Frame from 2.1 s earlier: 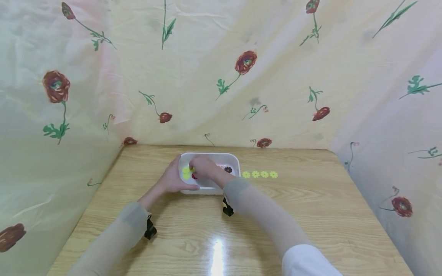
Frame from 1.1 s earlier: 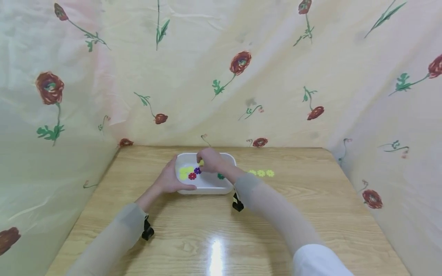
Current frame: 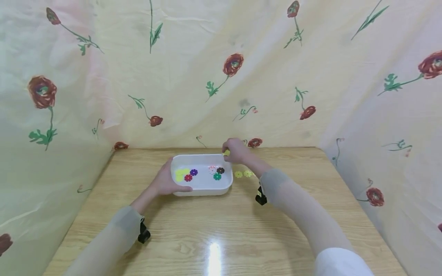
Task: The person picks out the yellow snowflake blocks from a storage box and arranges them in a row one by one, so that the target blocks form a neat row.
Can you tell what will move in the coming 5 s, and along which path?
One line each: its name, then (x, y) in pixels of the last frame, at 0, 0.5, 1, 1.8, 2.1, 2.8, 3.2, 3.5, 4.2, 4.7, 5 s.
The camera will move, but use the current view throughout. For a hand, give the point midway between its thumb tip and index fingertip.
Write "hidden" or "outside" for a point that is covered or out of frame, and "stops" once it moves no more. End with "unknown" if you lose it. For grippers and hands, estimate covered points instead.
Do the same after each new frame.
yellow snowflake block: (227, 153) (241, 150) (253, 152) (267, 157) (272, 161) (274, 169) stops
right hand: (231, 155) (247, 152) (258, 154) (273, 159) (277, 162) (280, 172) (280, 174) (280, 173) (276, 158) (252, 146) (237, 145)

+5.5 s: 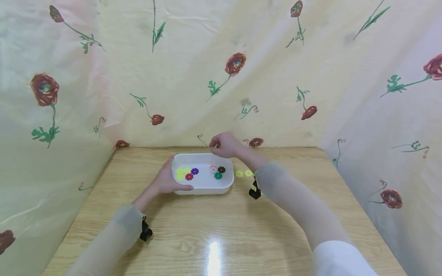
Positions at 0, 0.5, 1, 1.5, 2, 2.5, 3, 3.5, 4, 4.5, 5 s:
yellow snowflake block: (180, 172) (180, 172) (180, 172) (180, 172) (180, 172) (179, 174) (180, 173) (194, 160) (214, 151) (230, 147) (247, 148)
right hand: (218, 149) (202, 157) (194, 164) (189, 168) (189, 171) (188, 173) (189, 173) (199, 163) (219, 154) (236, 149) (252, 150)

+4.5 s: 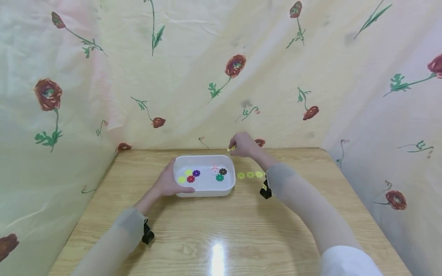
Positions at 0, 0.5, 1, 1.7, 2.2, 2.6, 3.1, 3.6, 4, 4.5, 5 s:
yellow snowflake block: (231, 149) (248, 149) (264, 150) (278, 154) (282, 160) (286, 167) (286, 171) stops
right hand: (237, 151) (254, 151) (270, 151) (283, 155) (289, 162) (293, 168) (294, 173) (294, 174) (294, 174) (289, 160) (266, 150)

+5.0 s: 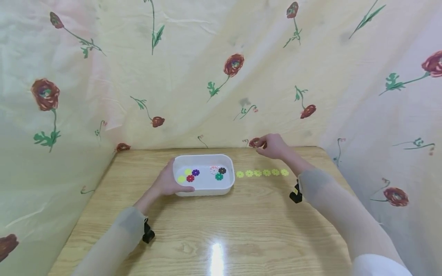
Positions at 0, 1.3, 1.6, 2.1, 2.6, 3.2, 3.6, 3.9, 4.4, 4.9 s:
right hand: (264, 149) (217, 148) (210, 151) (202, 156) (197, 162) (193, 169) (194, 174) stops

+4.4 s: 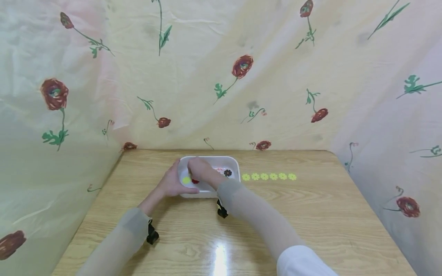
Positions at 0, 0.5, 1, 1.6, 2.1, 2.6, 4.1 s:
yellow snowflake block: (191, 176) (191, 177) (191, 178) (192, 173) (207, 157) (226, 151) (269, 153)
right hand: (200, 176) (199, 177) (198, 178) (199, 175) (212, 160) (230, 153) (274, 155)

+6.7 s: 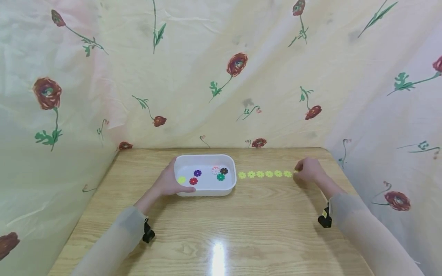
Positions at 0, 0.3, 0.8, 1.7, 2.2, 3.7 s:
right hand: (304, 173) (303, 174) (302, 175) (277, 151) (249, 145) (196, 167)

